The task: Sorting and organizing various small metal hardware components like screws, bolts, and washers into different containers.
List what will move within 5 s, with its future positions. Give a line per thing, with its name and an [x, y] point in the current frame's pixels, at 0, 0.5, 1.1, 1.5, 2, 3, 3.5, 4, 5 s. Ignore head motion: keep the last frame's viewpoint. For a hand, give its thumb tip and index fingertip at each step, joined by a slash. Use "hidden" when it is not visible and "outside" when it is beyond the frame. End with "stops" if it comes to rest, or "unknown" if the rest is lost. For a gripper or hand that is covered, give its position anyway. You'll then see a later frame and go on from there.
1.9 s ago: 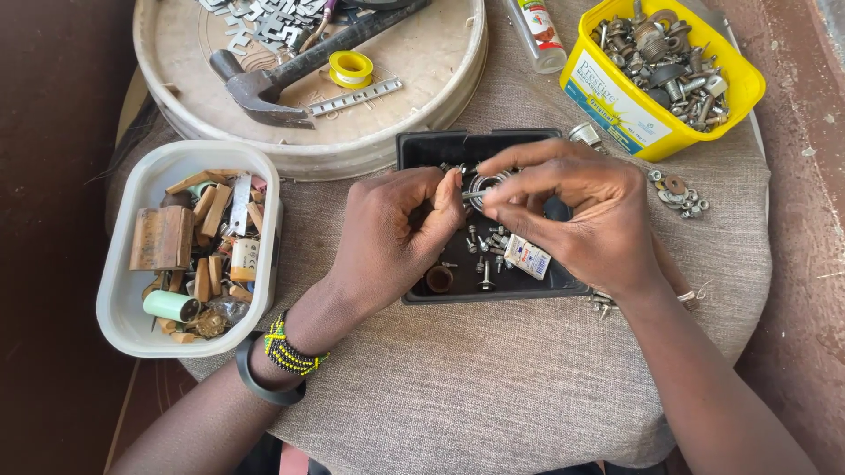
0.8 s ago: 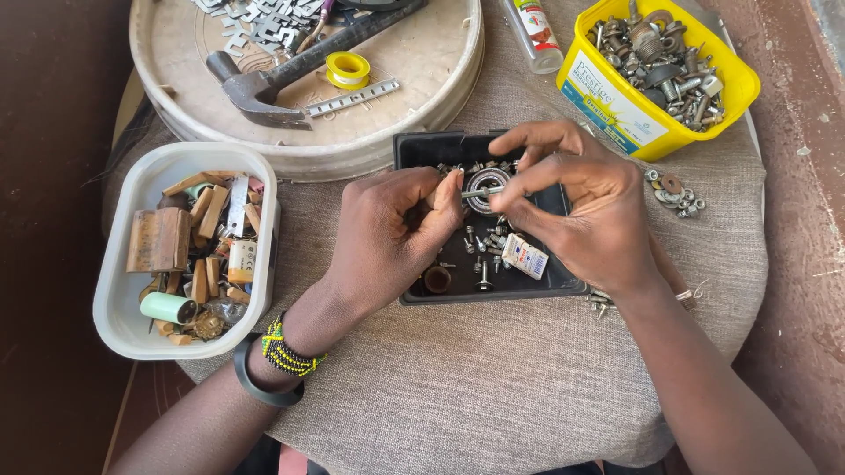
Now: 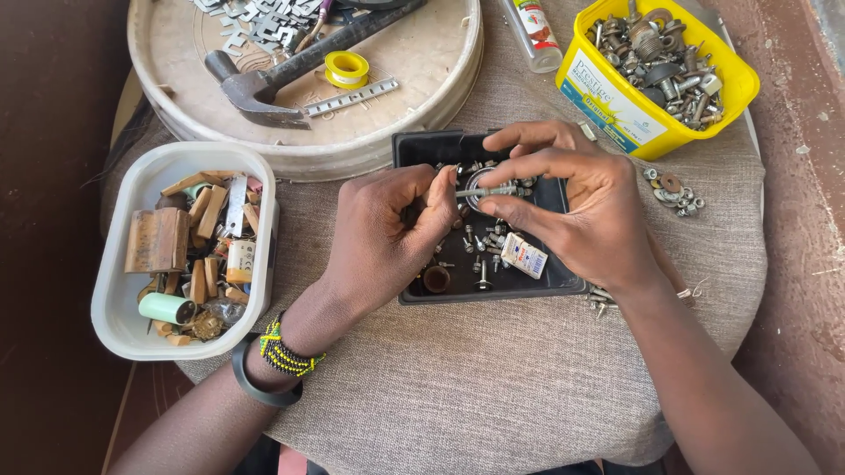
long silver bolt: [481, 193] [478, 193] [487, 180] [496, 181] [494, 169] [486, 184] [488, 179] stops
left hand: [451, 177]/[416, 227] [460, 181]/[449, 226] [468, 186]/[464, 177] [470, 183]/[464, 179] [467, 180]/[456, 185] [455, 176]/[459, 174] [466, 178]/[470, 165] [463, 179]/[464, 181] [473, 187]/[474, 173]
right hand: [480, 202]/[483, 181] [486, 204]/[500, 197] [492, 198]/[503, 188] [484, 208]/[511, 136] [489, 197]/[509, 138] [487, 201]/[492, 169] [492, 195]/[500, 175] [490, 195]/[503, 166] [499, 189]/[513, 161]

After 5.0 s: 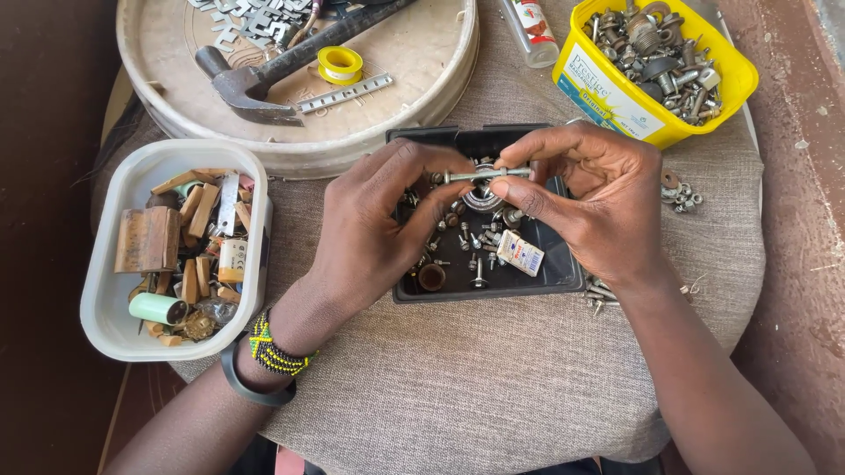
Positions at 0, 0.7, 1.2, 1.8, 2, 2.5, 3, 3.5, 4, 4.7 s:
left hand: [467, 184]/[467, 170] [454, 175]/[454, 172] [449, 168]/[439, 174] [477, 196]/[455, 158] [462, 179]/[455, 173] [449, 167]/[445, 170] [453, 169]/[443, 177] [441, 156]/[423, 200] [463, 179]/[455, 178] [457, 175]/[453, 167]
right hand: [494, 186]/[508, 157] [492, 184]/[493, 161] [493, 180]/[506, 146] [502, 179]/[506, 166] [498, 183]/[505, 167] [483, 199]/[498, 149] [484, 194]/[490, 173] [483, 195]/[486, 173] [492, 187]/[501, 168] [499, 181]/[508, 164]

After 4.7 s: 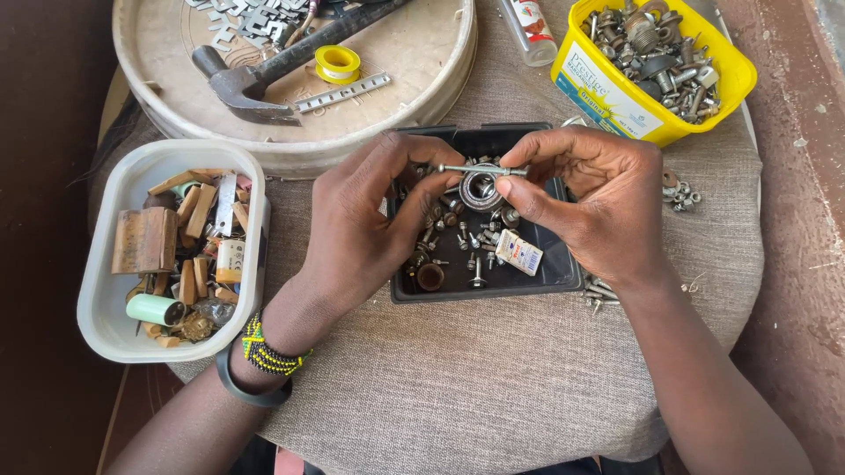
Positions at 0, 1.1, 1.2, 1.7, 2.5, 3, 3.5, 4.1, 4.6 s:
left hand: [454, 174]/[451, 166] [452, 176]/[455, 147] [443, 169]/[449, 165] [446, 169]/[452, 155] [453, 175]/[452, 161] [444, 169]/[456, 167] [466, 192]/[445, 144] [458, 182]/[451, 170] [455, 178]/[453, 161]

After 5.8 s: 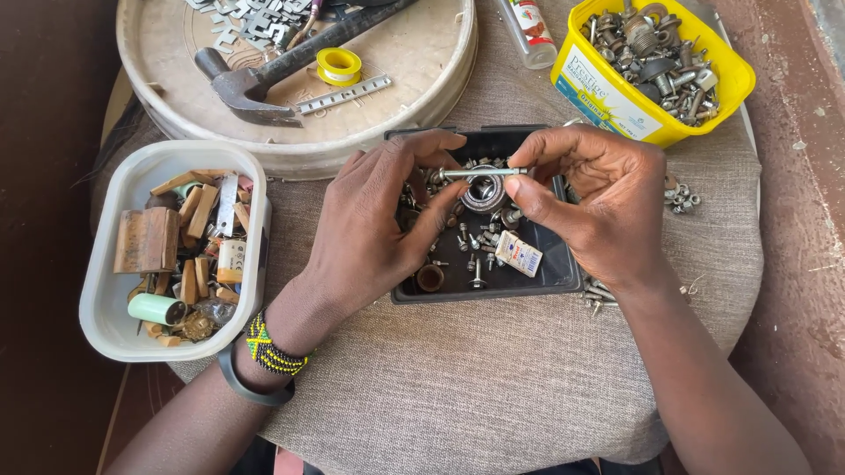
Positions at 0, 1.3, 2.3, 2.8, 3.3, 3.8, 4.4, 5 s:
left hand: [464, 190]/[458, 145] [448, 177]/[448, 151] [446, 170]/[446, 154] [448, 174]/[451, 140] [445, 175]/[447, 168] [452, 176]/[450, 151] [458, 185]/[450, 150] [455, 184]/[447, 160]

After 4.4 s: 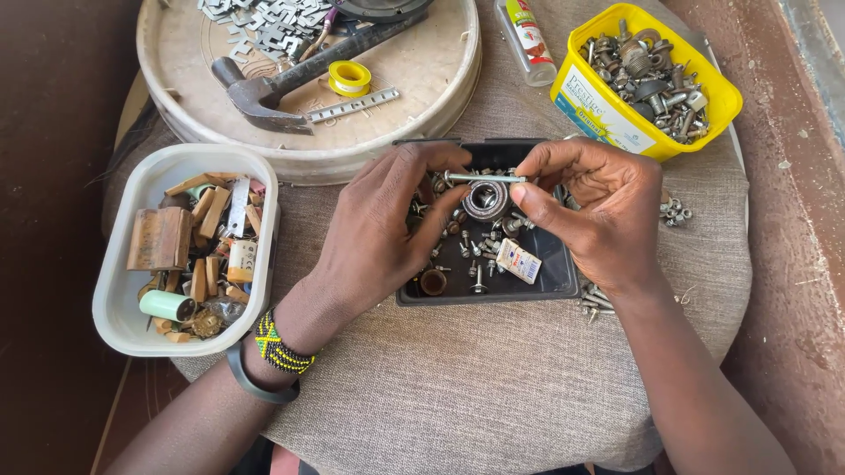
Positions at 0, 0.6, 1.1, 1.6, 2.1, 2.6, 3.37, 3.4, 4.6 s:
long silver bolt: [485, 178] [482, 180] [485, 181] [482, 184] [476, 188] [478, 191] [468, 241] [468, 241] [520, 237]
left hand: [467, 191]/[461, 159] [464, 191]/[458, 168] [459, 188]/[454, 193] [468, 194]/[465, 187] [479, 209]/[469, 172] [467, 200]/[463, 189] [479, 211]/[471, 200] [490, 223]/[474, 208] [504, 247]/[509, 228]
right hand: [513, 185]/[520, 171] [510, 188]/[517, 173] [512, 189]/[517, 174] [508, 190]/[517, 174] [505, 193]/[513, 178] [507, 194]/[513, 178] [522, 178]/[530, 167] [525, 174]/[533, 164] [541, 267]/[543, 230]

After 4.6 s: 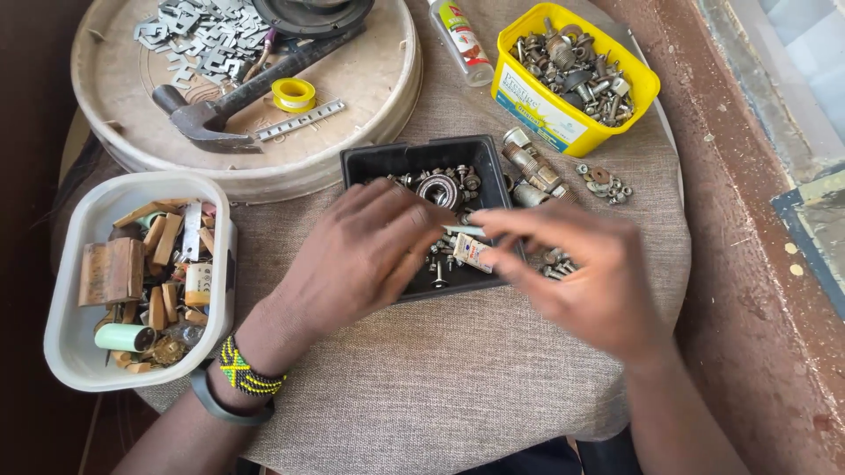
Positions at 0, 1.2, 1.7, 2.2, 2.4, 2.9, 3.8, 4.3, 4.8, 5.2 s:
long silver bolt: [462, 230] [581, 67] stops
left hand: [442, 240]/[447, 222] [362, 214]/[388, 184] [370, 209]/[382, 189] [402, 186]/[394, 151] [412, 201]/[423, 167] [416, 202]/[411, 170] [391, 198]/[405, 179] [396, 194]/[400, 179] [401, 195]/[402, 180] [404, 196]/[405, 179]
right hand: [480, 255]/[477, 220] [468, 217]/[452, 200] [409, 228]/[402, 206] [421, 185]/[412, 154] [412, 189]/[409, 137] [428, 192]/[423, 176] [422, 200]/[422, 175] stops

